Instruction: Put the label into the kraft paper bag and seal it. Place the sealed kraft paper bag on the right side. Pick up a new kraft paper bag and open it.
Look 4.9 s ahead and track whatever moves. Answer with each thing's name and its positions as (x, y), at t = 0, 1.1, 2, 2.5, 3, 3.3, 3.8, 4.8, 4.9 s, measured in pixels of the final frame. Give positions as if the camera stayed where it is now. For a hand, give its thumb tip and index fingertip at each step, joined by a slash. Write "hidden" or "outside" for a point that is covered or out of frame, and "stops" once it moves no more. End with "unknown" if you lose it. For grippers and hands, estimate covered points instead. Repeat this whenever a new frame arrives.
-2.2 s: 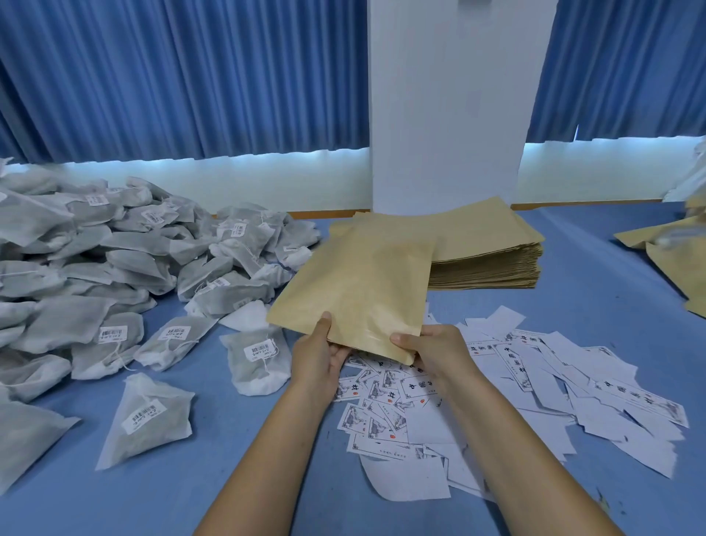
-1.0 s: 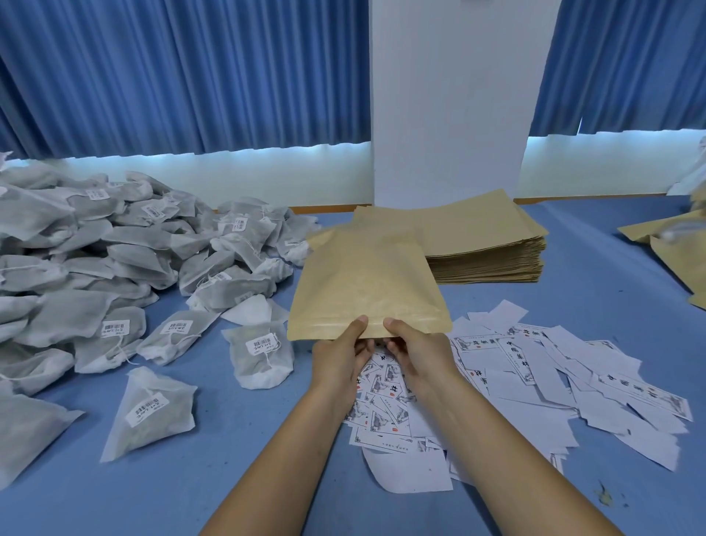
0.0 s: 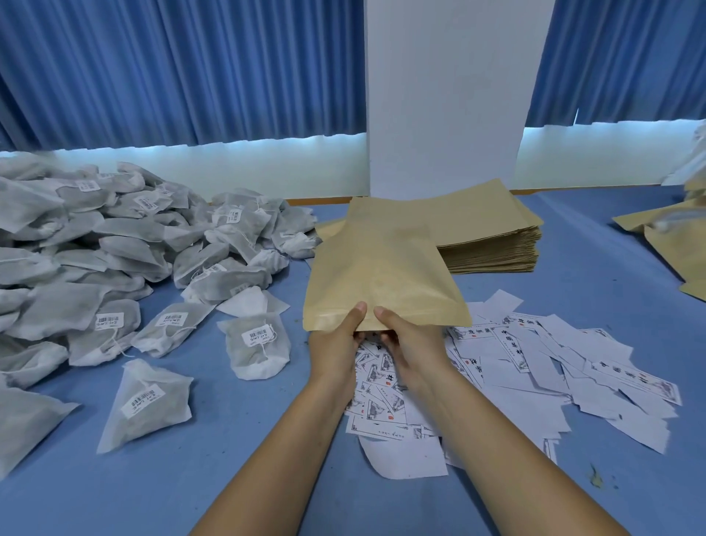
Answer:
kraft paper bag: (381, 279) (359, 278) (415, 227) (630, 243) (685, 263) stops
kraft paper bag: (455, 216) (455, 216) (455, 216) (455, 216) (455, 216) (455, 216) (447, 209) (457, 245) (440, 242)
left hand: (364, 308)/(356, 300) (353, 304)/(339, 298) (377, 282)/(389, 268) (703, 289)/(695, 288) outside (497, 247)/(488, 230) (442, 246)/(440, 241) (388, 280)/(409, 279) (380, 283)/(397, 268)
right hand: (374, 311)/(387, 299) (406, 295)/(406, 298) (541, 290)/(515, 265) outside outside (526, 287)/(520, 281) (481, 302)/(471, 293) (481, 272)/(472, 260) (461, 281)/(458, 260)

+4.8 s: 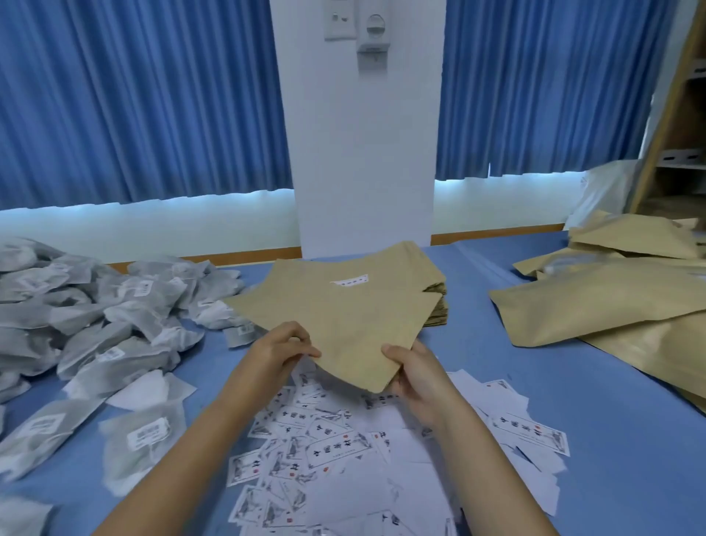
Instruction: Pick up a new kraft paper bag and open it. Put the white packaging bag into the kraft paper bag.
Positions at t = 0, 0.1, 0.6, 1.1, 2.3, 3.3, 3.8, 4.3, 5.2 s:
kraft paper bag: (344, 320) (314, 322) (68, 336) (121, 370) (200, 353) (156, 366) (113, 349) (138, 372) (177, 362)
left hand: (298, 352)/(317, 350) (288, 357)/(304, 339) (281, 364)/(280, 337) (294, 371)/(295, 379) (288, 397)/(294, 391) (212, 366)/(236, 330) (225, 370)/(260, 339) (172, 383)/(152, 357) (146, 368)/(155, 325)
right hand: (384, 337)/(378, 325) (367, 348)/(365, 326) (265, 377)/(278, 330) (306, 366)/(291, 370) (309, 391)/(309, 408) (332, 390)/(306, 367) (339, 378)/(319, 374) (310, 355)/(289, 367) (310, 362)/(295, 366)

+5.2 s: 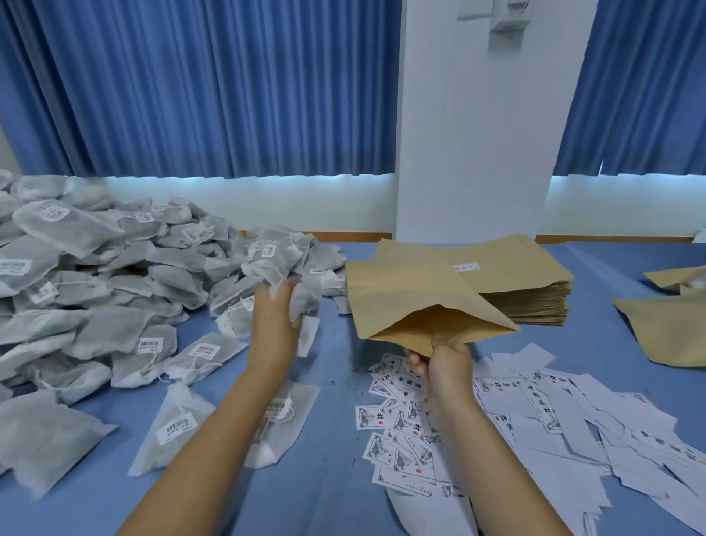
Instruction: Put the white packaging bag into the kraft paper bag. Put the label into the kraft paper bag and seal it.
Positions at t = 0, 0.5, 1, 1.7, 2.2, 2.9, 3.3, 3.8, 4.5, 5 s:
kraft paper bag: (421, 301) (421, 306) (391, 276) (406, 286) (343, 301) (366, 317) (372, 311) (358, 303) (367, 308) (363, 308)
white packaging bags: (281, 420) (309, 383) (427, 311) (438, 329) hidden hidden hidden hidden hidden hidden
white packaging bags: (173, 429) (173, 429) (173, 429) (173, 429) (173, 429) (205, 366) (225, 326) (373, 372) hidden hidden
left hand: (290, 316)/(299, 281) (309, 392)/(308, 358) (414, 297)/(431, 303) (419, 326)/(411, 307) (357, 320)/(346, 308) (224, 344)/(216, 304) (249, 327)/(228, 295) (377, 317)/(370, 322) (322, 351)/(339, 306) (318, 344)/(324, 314)
right hand: (433, 336)/(420, 338) (428, 341)/(421, 345) (423, 333)/(418, 322) (416, 346)/(416, 332) (362, 364)/(355, 358) (381, 362)/(381, 353) (390, 351)/(386, 343) (368, 351)/(358, 363) (406, 378)/(393, 343) (459, 318)/(458, 340)

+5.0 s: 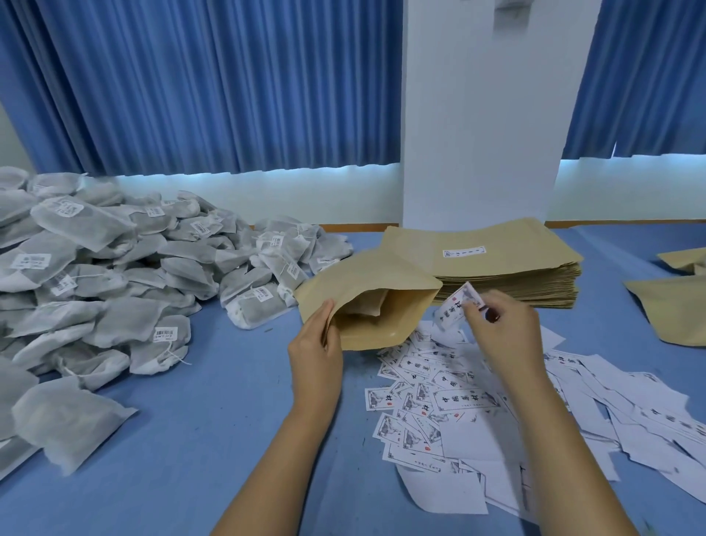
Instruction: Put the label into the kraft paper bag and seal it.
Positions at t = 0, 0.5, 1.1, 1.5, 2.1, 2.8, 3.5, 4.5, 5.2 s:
kraft paper bag: (370, 293) (381, 299) (380, 298) (375, 305) (399, 286) (391, 292) (385, 305) (374, 308) (389, 304)
printed paper label: (457, 306) (432, 313) (403, 321) hidden hidden hidden hidden hidden hidden
left hand: (326, 329)/(331, 300) (365, 336)/(369, 306) (354, 340)/(378, 316) (408, 371)/(414, 340) (411, 330)/(418, 321) (376, 318)/(375, 304) (379, 327)/(380, 318) (377, 335)/(382, 334) (384, 333)/(388, 334)
right hand: (464, 300)/(464, 321) (403, 313)/(391, 304) (407, 331)/(403, 326) (424, 322)/(414, 338) (423, 311)/(422, 311) (445, 313)/(447, 307) (444, 322)/(443, 325) (413, 340)/(419, 341) (405, 339)/(411, 333)

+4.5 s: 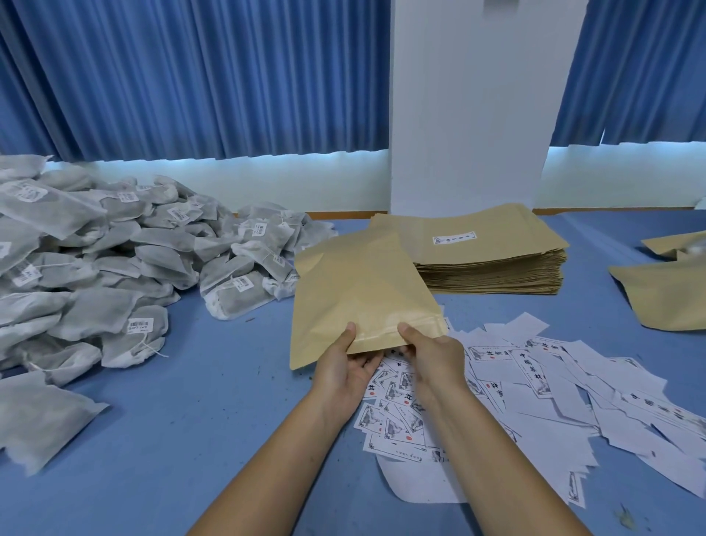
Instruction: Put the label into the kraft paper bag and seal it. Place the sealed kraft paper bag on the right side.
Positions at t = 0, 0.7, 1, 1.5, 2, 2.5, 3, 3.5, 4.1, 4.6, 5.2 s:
kraft paper bag: (362, 296) (375, 293) (387, 290) (401, 295) (383, 291) (376, 288) (405, 258) outside outside stops
kraft paper bag with white sticker: (471, 235) (471, 235) (471, 235) (471, 235) (471, 235) (471, 235) (471, 235) (471, 235) (471, 235) (471, 235) (452, 237)
left hand: (360, 325)/(366, 324) (366, 322)/(372, 323) (358, 323)/(359, 322) (365, 324)/(373, 338) (341, 314)/(344, 312) (337, 308)/(343, 321) (387, 270)/(402, 275) (695, 339)/(703, 330) outside (483, 276)/(480, 273) (479, 273)/(466, 260)
right hand: (397, 328)/(402, 330) (388, 328)/(394, 322) (386, 323)/(393, 315) (380, 330)/(386, 325) (414, 314)/(421, 318) (436, 313)/(420, 331) (487, 327)/(472, 298) outside outside (494, 312)/(489, 303) (474, 324)/(464, 313)

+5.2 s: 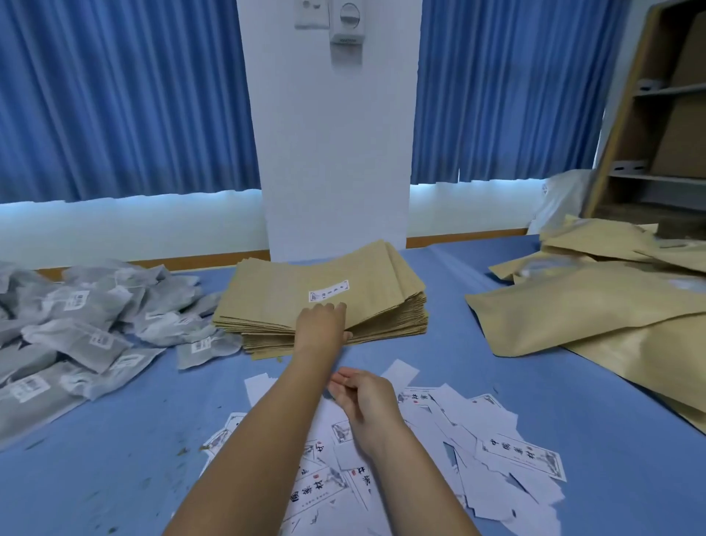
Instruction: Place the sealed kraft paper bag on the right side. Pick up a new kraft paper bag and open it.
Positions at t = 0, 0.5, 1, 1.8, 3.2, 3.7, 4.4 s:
kraft paper bag with white sticker: (314, 290) (313, 294) (243, 344) (206, 345) (271, 308) (292, 315) (284, 340)
white packaging bag: (28, 403) (28, 403) (28, 403) (28, 403) (28, 403) outside (142, 496)
white packaging bag: (77, 343) (77, 343) (77, 343) (77, 343) hidden (92, 357) (104, 430)
left hand: (349, 324)/(335, 310) (320, 332)/(329, 320) (310, 418)/(307, 374) (248, 385)/(243, 400) (88, 333)/(87, 302) (104, 376)/(90, 361) outside/(53, 414)
right hand: (343, 387)/(334, 375) (408, 329)/(376, 341) (307, 357)/(277, 362) (273, 389)/(251, 359) (307, 350)/(298, 343) (311, 350)/(308, 333) (302, 366)/(297, 352)

